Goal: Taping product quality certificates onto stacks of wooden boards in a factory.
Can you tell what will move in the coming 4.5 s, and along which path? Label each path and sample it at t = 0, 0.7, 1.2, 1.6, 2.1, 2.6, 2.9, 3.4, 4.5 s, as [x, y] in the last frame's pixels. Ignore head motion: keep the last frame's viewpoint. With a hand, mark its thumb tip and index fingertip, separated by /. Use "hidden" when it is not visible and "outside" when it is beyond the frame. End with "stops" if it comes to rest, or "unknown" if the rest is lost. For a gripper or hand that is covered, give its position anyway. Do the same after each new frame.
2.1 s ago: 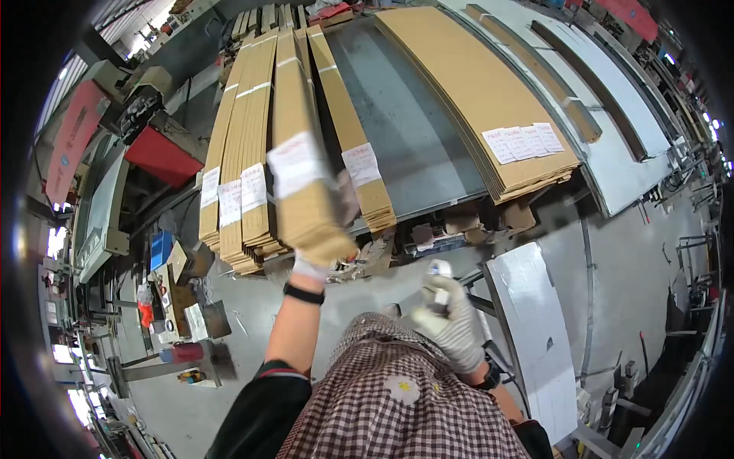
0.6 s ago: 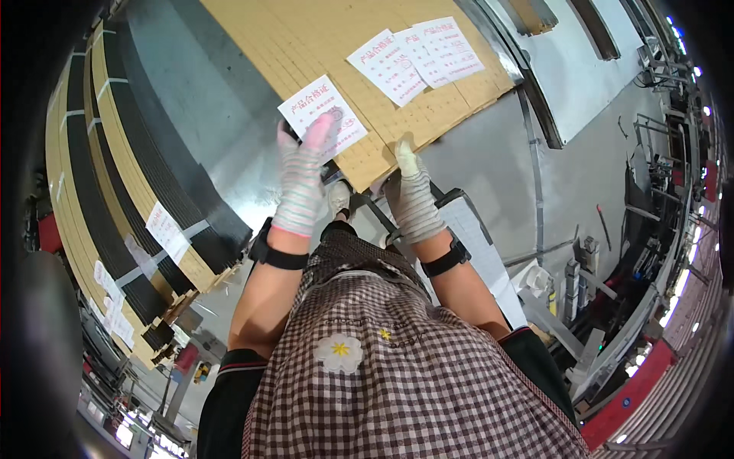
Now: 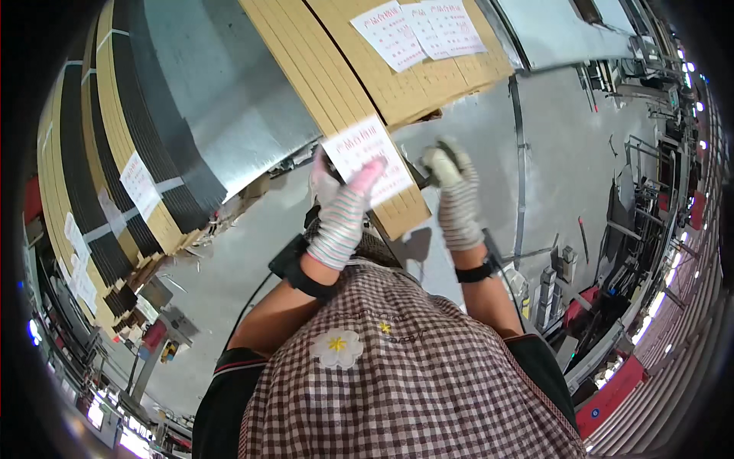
long tan board bundle: [321, 80] [330, 90] [342, 96] [348, 109] [326, 100] [331, 98] [345, 119] [366, 149] [358, 136]
white tape roll with blue core: hidden [420, 208] [426, 152] [418, 145] [398, 201] [415, 158] [415, 159] [396, 192] [367, 199]
white certificate with red print: [367, 161] [373, 160] [373, 160] [376, 163] [369, 158] [382, 161] [383, 176] [465, 323] hidden
left hand: [376, 159]/[346, 137] [385, 226]/[378, 225] [357, 186]/[352, 170] [376, 146]/[398, 138] [390, 192]/[385, 173] [402, 205]/[400, 167] [360, 160]/[341, 148] [363, 226]/[356, 217] [354, 184]/[349, 166]
right hand: [441, 150]/[434, 136] [410, 239]/[404, 199] [388, 200]/[401, 174] [386, 204]/[399, 180] [388, 217]/[411, 174] [421, 160]/[427, 162] [418, 172]/[412, 166] [388, 231]/[363, 206] [365, 185]/[386, 144]

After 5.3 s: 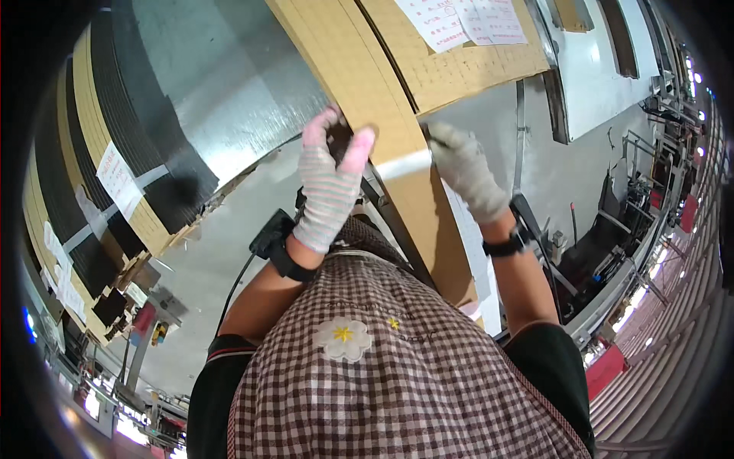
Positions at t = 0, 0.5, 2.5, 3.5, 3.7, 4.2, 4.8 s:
long tan board bundle: [396, 149] [424, 213] [464, 273] [450, 260] [479, 296] [461, 347] [380, 393]
white tape roll with blue core: [431, 133] [455, 168] [449, 166] hidden hidden hidden [409, 305]
white certificate with red print: [470, 312] hidden hidden hidden hidden [579, 394] hidden
left hand: [374, 148]/[348, 131] [404, 168]/[382, 140] [414, 171]/[422, 142] [466, 293]/[472, 289] [467, 298]/[492, 285] [385, 303]/[419, 273] [378, 377]/[375, 348]
right hand: [426, 155]/[421, 143] [448, 192]/[435, 177] [427, 206]/[432, 176] [522, 271]/[529, 256] [537, 307]/[544, 295] [478, 318]/[481, 298] [385, 328]/[383, 316]

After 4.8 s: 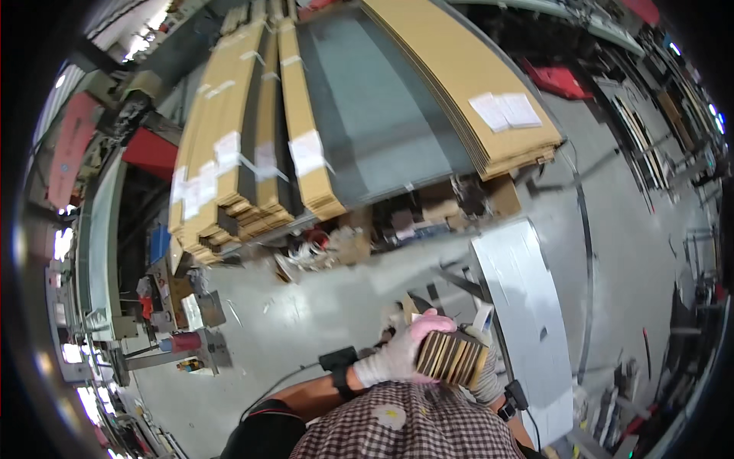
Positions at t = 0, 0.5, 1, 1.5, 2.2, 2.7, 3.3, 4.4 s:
long tan board bundle: [447, 353] [446, 358] [541, 333] [561, 275] [299, 105] [314, 91] stops
long tan board bundle: [442, 63] [442, 63] [442, 63] [442, 63] [442, 63] [442, 63] [460, 79] [495, 116]
white tape roll with blue core: [483, 321] [476, 326] hidden hidden [568, 273] [565, 311] hidden [545, 172]
white certificate with red print: hidden hidden [601, 331] hidden [301, 147] [315, 133] stops
white certificate with red print: [489, 111] [489, 111] [489, 111] [489, 111] [489, 111] [489, 111] [470, 123] [520, 157]
left hand: [440, 382]/[449, 330] [432, 386]/[438, 338] [491, 433]/[531, 397] [542, 308]/[554, 284] [302, 217]/[312, 209] [471, 139]/[469, 124] [478, 128]/[458, 126] [540, 212]/[521, 192]
right hand: [457, 344]/[456, 336] [442, 358]/[457, 337] [630, 358]/[639, 309] [635, 371]/[637, 352] [553, 283]/[553, 284] [560, 308]/[557, 313] [510, 158]/[500, 168] [544, 206]/[534, 166]

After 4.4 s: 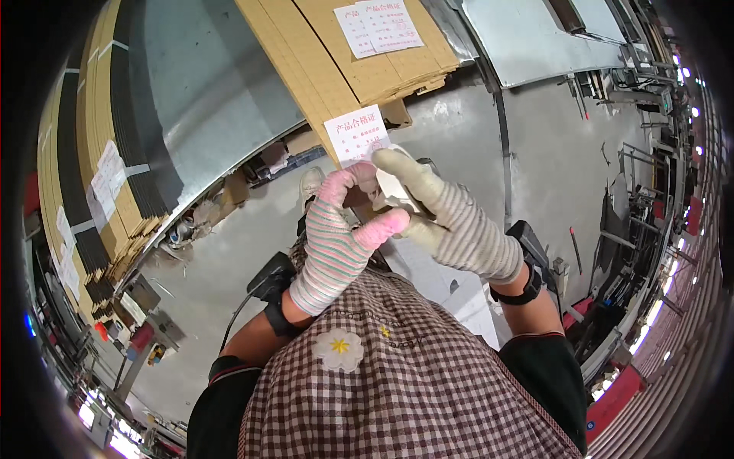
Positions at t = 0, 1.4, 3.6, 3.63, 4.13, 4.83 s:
long tan board bundle: [307, 69] [326, 99] [358, 151] [360, 151] [346, 134] [342, 136]
white tape roll with blue core: [396, 181] [419, 145] [393, 122] [393, 122] [299, 146] [379, 114]
white certificate with red print: [358, 138] [369, 153] hidden hidden hidden hidden
left hand: [396, 220]/[369, 180] [369, 146]/[391, 140] [342, 167]/[336, 156] [342, 165]/[337, 151] [318, 161]/[324, 148] [381, 177]/[376, 140]
right hand: [398, 222]/[383, 155] [360, 191]/[376, 164] [366, 147]/[378, 125] [360, 160]/[374, 132] [350, 179]/[368, 141] [395, 142]/[404, 146]

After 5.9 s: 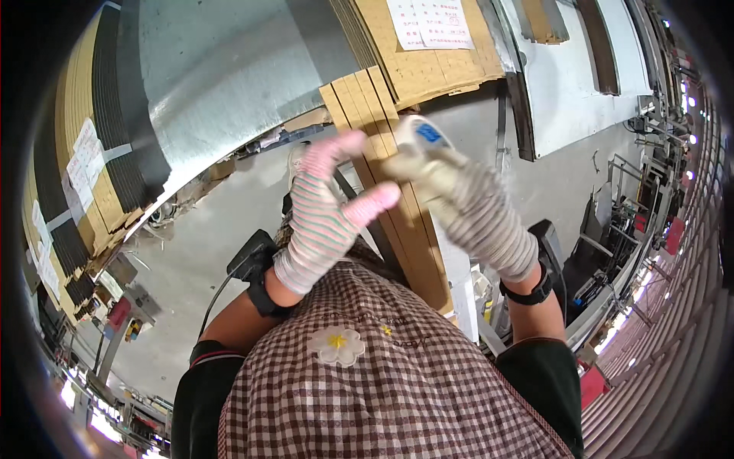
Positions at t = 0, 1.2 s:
long tan board bundle: [401, 218] [397, 198]
white tape roll with blue core: [424, 138] [304, 157]
left hand: [386, 192]/[353, 152] [306, 161]/[309, 145]
right hand: [420, 189]/[393, 167] [364, 166]/[390, 132]

